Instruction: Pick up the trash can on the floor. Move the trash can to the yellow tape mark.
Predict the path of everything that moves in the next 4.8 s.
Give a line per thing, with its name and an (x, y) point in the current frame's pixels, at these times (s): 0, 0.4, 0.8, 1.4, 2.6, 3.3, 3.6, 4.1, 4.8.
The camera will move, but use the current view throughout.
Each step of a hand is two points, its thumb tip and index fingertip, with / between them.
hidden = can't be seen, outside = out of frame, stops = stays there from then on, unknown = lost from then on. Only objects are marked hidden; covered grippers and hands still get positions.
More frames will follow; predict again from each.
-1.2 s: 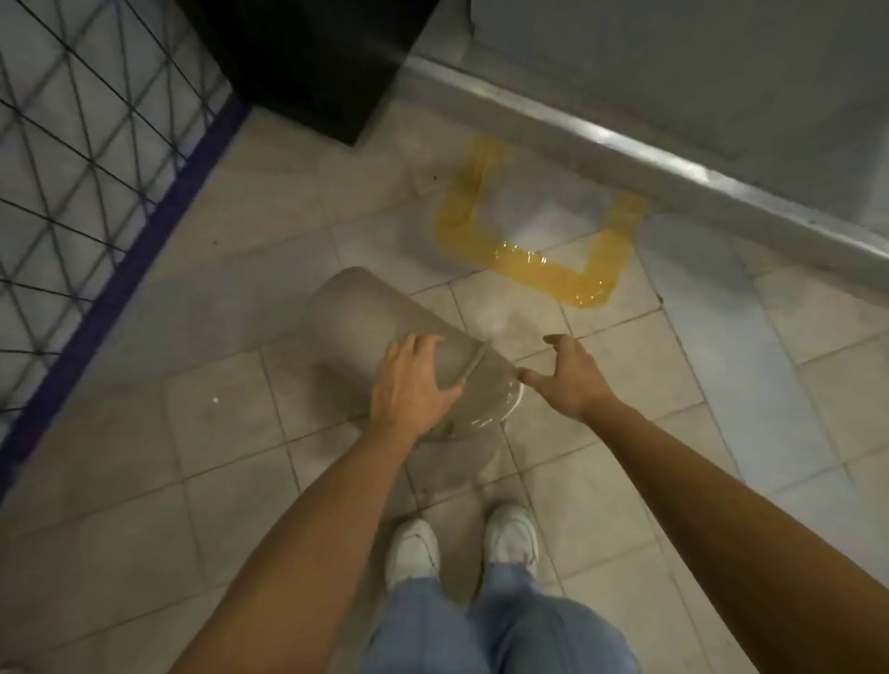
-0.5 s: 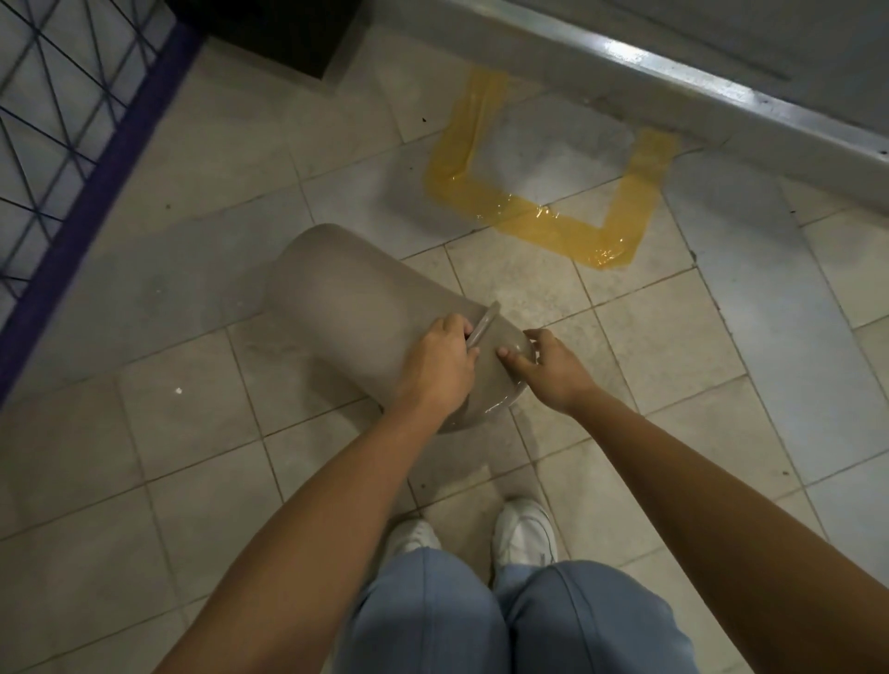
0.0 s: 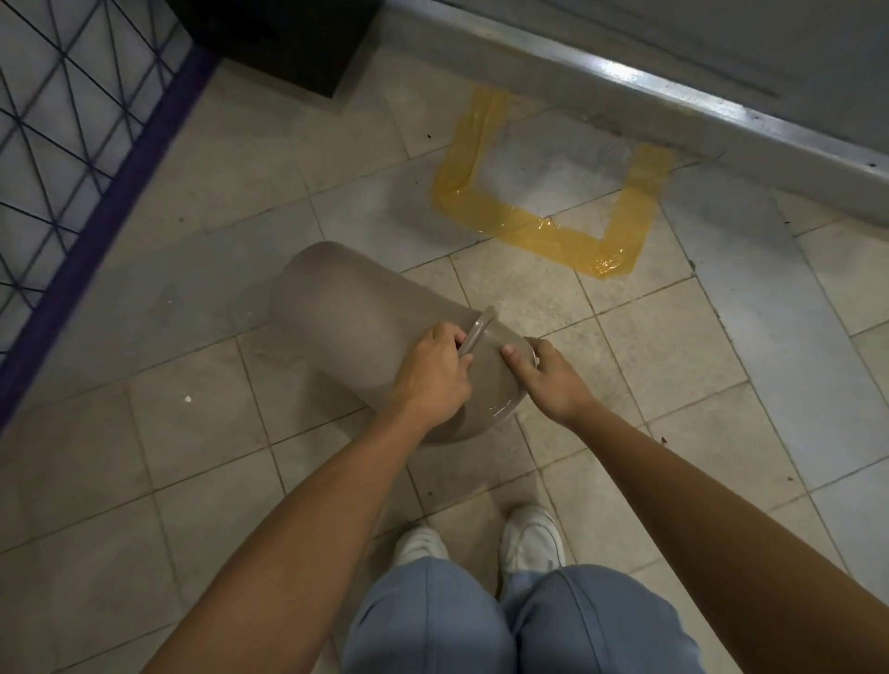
beige trash can with white swing lid: (400, 341) (441, 382) (486, 400) (491, 367) (468, 374) (499, 324) (524, 279) (556, 216) (571, 159)
left hand: (469, 352)/(461, 338) (448, 342)/(448, 330) (442, 347)/(446, 334) (390, 317)/(395, 302) (363, 363)/(366, 342) (395, 298)/(403, 280) (428, 249)/(435, 233) (461, 184)/(471, 177) (481, 133)/(483, 132)
right hand: (503, 343)/(519, 340) (568, 324)/(554, 326) (621, 352)/(577, 367) (604, 337)/(558, 338) (570, 396)/(572, 361) (599, 355)/(598, 323) (623, 315)/(621, 290) (651, 247)/(647, 231) (666, 206)/(662, 185)

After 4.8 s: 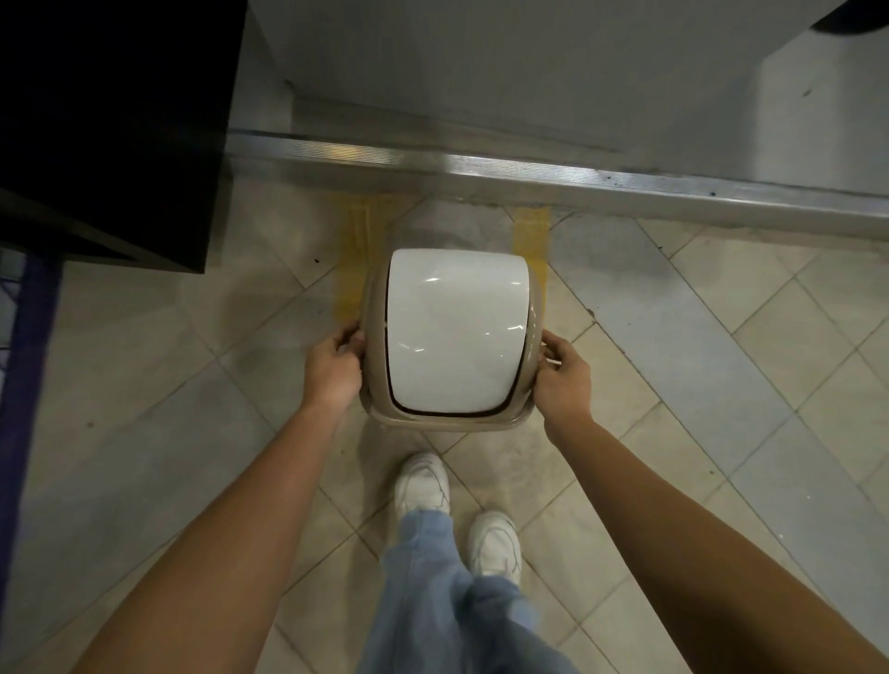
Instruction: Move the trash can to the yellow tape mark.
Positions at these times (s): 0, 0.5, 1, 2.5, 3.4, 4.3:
beige trash can with white swing lid: (451, 341) (456, 305) (459, 275) (465, 222) (456, 209) (460, 200)
left hand: (363, 333)/(365, 319) (366, 298)/(364, 285) (370, 262)/(369, 247) (374, 221)/(374, 217) (368, 196)/(377, 189) (365, 190)/(377, 178)
right hand: (544, 360)/(537, 331) (546, 332)/(537, 302) (546, 297)/(539, 270) (551, 241)/(538, 237) (546, 214)/(528, 216) (548, 207)/(532, 198)

